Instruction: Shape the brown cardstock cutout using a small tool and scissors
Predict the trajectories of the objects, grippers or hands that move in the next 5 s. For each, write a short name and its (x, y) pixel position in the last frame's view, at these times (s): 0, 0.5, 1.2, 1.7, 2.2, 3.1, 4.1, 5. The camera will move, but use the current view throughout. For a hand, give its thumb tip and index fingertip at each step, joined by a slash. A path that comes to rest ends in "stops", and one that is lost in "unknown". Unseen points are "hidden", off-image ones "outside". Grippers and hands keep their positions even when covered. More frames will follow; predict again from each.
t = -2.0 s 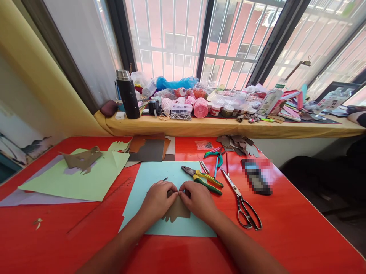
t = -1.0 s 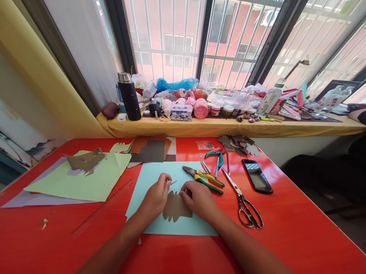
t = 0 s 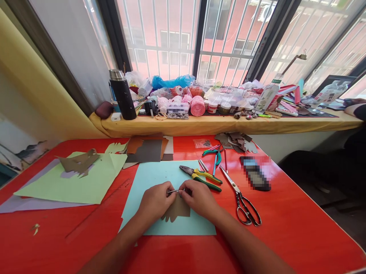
left hand: (172, 192)/(172, 195) (172, 192)/(173, 194) (172, 192)/(173, 194) (172, 192)/(172, 195) (173, 190)/(173, 188) (175, 188)/(177, 190) (175, 187)/(175, 196) (174, 188)/(173, 198)

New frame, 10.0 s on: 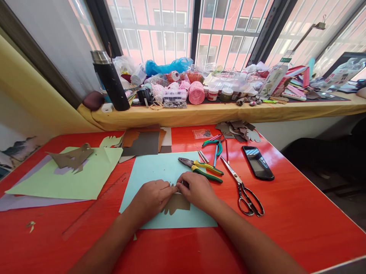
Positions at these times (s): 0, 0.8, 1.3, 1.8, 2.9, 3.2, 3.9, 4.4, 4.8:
small thin metal tool: (176, 193) (176, 194) (176, 194) (176, 193) (162, 181) (170, 183) (168, 183) stops
left hand: (171, 190)/(176, 191) (170, 192)/(177, 191) (171, 192)/(176, 192) (170, 193)/(176, 192) (168, 180)/(174, 176) (173, 182)/(175, 180) (174, 183)/(177, 184) stops

